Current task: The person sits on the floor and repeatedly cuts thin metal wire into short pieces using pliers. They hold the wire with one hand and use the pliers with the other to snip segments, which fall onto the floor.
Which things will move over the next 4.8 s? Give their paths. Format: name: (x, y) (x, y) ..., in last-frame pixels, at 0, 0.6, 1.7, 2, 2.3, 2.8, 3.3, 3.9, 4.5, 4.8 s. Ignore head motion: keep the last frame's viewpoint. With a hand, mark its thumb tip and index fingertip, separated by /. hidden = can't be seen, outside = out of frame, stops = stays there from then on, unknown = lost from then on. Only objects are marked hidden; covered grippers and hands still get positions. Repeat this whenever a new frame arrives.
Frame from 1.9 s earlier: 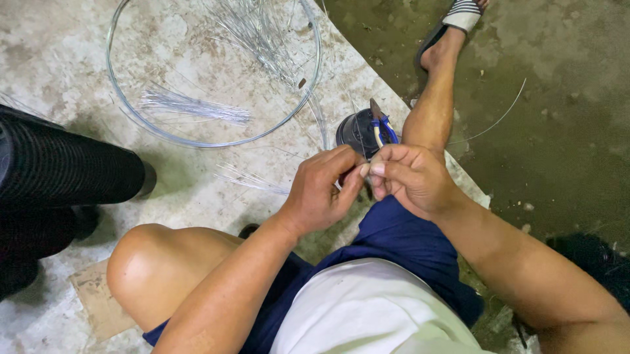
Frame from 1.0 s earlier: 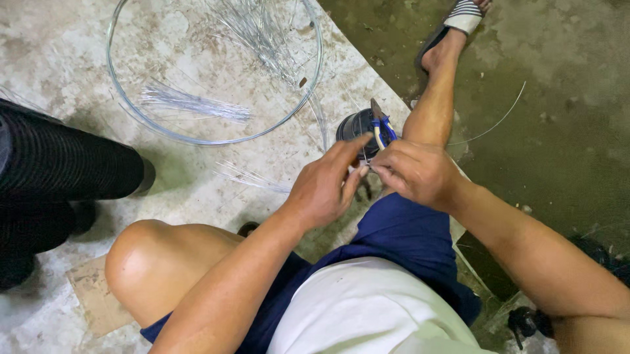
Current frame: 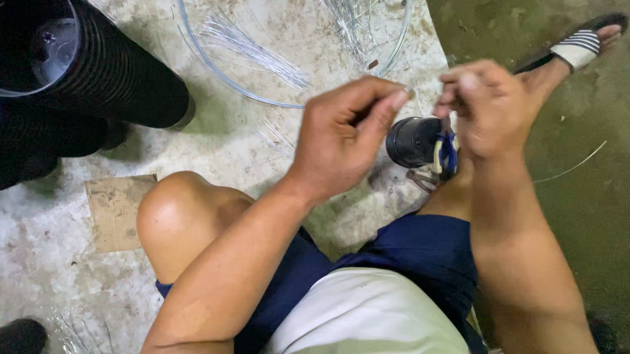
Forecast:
looped thin metal wire: (418, 93) (325, 23) (418, 117) (436, 155) (439, 165) (453, 171) (458, 178) (452, 182) (446, 184) (443, 185)
thin metal wire strand: hidden hidden (407, 179) (422, 176) (430, 182) (453, 171) (458, 178) (452, 182) (446, 184) (443, 185)
left hand: (398, 104)/(403, 99) (320, 34)/(330, 34) (412, 125)/(418, 119) (429, 162)/(437, 156) (428, 176)/(436, 169) (445, 176)/(445, 169) (449, 192)/(455, 185) (445, 196)/(449, 189) (441, 198)/(441, 190) (436, 191)/(438, 192)
right hand: (466, 75)/(450, 78) (307, 101)/(313, 110) (424, 186)/(419, 176) (438, 173)/(437, 164) (454, 171)/(455, 157) (471, 169)/(584, 131) (497, 176)/(482, 172) (467, 182)/(465, 177) (459, 185)/(457, 180) (455, 191)/(457, 187)

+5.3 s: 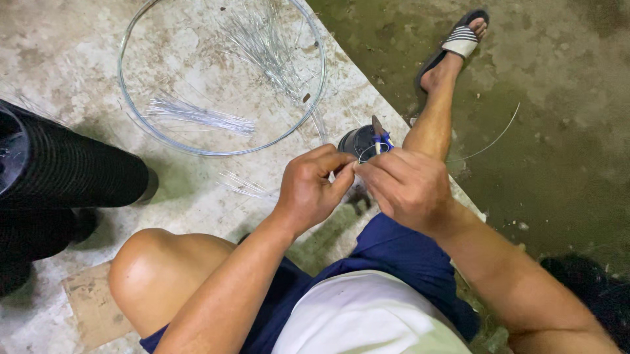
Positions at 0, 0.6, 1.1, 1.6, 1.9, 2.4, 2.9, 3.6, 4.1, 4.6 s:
looped thin metal wire: (358, 160) (367, 168) (358, 154) (364, 169) (372, 180) (355, 157) (355, 157) (377, 183) (362, 161) (358, 156)
left hand: (353, 168)/(353, 162) (360, 177)/(362, 171) (351, 160)/(353, 152) (356, 176)/(359, 166) (359, 186)/(365, 178) (348, 165)/(350, 156) (349, 167)/(351, 160) (365, 188)/(370, 180) (355, 168)/(358, 160) (352, 164)/(353, 155)
right hand: (366, 178)/(358, 167) (376, 170)/(370, 169) (370, 166)/(370, 163) (377, 161)/(375, 154) (378, 175)/(376, 176) (362, 169)/(359, 167) (360, 168)/(362, 165) (384, 177)/(380, 182) (373, 168)/(364, 169) (367, 169)/(370, 164)

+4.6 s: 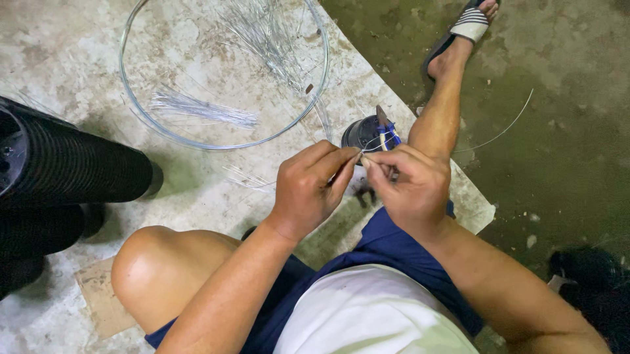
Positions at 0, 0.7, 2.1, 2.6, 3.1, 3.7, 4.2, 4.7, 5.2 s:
looped thin metal wire: (361, 151) (364, 173) (371, 177) (376, 186) (383, 194) (384, 197) (370, 186) (358, 164) (357, 148)
left hand: (354, 160)/(355, 151) (358, 178)/(357, 172) (359, 196)/(363, 178) (360, 204)/(365, 191) (365, 212)/(370, 204) (369, 215)/(372, 207) (354, 190)/(362, 179) (361, 180)/(360, 164) (350, 162)/(349, 158)
right hand: (371, 164)/(374, 160) (366, 173)/(369, 171) (379, 183)/(383, 173) (385, 192)/(387, 186) (393, 201)/(390, 201) (388, 205)/(391, 206) (386, 193)/(386, 191) (366, 171)/(354, 171) (381, 159)/(398, 135)

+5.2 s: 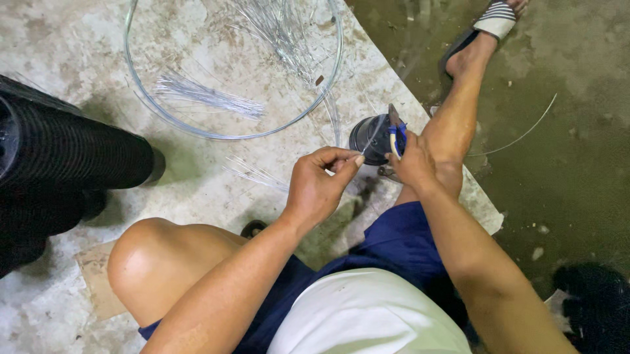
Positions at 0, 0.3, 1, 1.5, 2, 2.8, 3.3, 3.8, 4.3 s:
blue and white pliers: (397, 131) (397, 134) (375, 178) (376, 183) (375, 182) (376, 188) (378, 187) (376, 182) (372, 186)
looped thin metal wire: (366, 148) (359, 143) (347, 142) (348, 146) (346, 148) (351, 148) (353, 146) (347, 145) (348, 143)
left hand: (358, 162)/(357, 158) (350, 159)/(350, 150) (340, 158)/(337, 152) (343, 163)/(339, 159) (340, 159)/(338, 153) (342, 155)/(346, 163) (343, 153)/(351, 158) (343, 161)/(339, 147) (343, 163)/(339, 146)
right hand: (389, 155)/(408, 131) (394, 151)/(411, 137) (372, 193)/(372, 189) (377, 196)/(381, 183) (373, 196)/(370, 184) (371, 197)/(369, 186) (373, 193)/(375, 183) (373, 194)/(368, 181) (371, 198)/(367, 181)

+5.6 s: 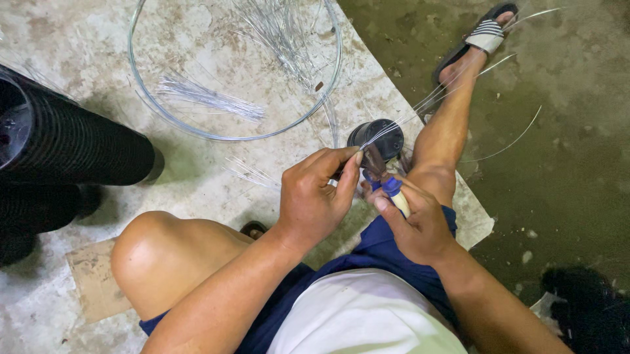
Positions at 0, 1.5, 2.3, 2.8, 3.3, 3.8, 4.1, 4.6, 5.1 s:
blue and white pliers: (388, 184) (392, 186) (394, 166) (394, 149) (389, 132) stops
looped thin metal wire: (366, 145) (369, 150) (374, 150) (365, 154) (361, 146) (367, 152) (368, 158) (351, 158) (326, 106)
left hand: (357, 160)/(357, 151) (356, 160)/(364, 167) (353, 161)/(367, 164) (356, 164)/(361, 171) (351, 158)/(346, 158) (351, 166)/(349, 166) (358, 168)/(351, 169) (347, 172)/(342, 175) (330, 174)/(313, 162)
right hand: (377, 200)/(374, 196) (385, 194)/(390, 180) (386, 178)/(384, 171) (390, 161)/(399, 161) (377, 152)/(392, 139) (378, 142)/(365, 141) (393, 140)/(378, 140) (357, 143)/(348, 141) (326, 114)/(328, 120)

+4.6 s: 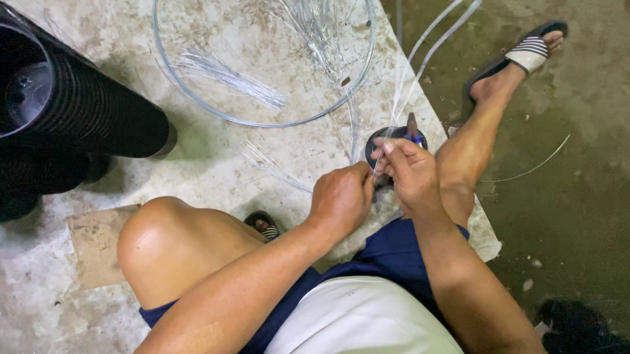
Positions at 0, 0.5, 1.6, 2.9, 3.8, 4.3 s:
looped thin metal wire: (378, 162) (357, 103) hidden hidden hidden hidden
thin metal wire strand: hidden hidden (355, 171) (455, 121) (340, 146) (335, 149)
left hand: (374, 177)/(367, 179) (356, 177)/(340, 161) (327, 127)/(305, 110) (269, 95)/(266, 79) (301, 79)/(311, 66) (326, 94)/(340, 85)
right hand: (386, 147)/(377, 143) (356, 111)/(356, 117) (343, 180)/(348, 191) (414, 171)/(409, 162) (376, 204)/(365, 183) (355, 211)/(339, 200)

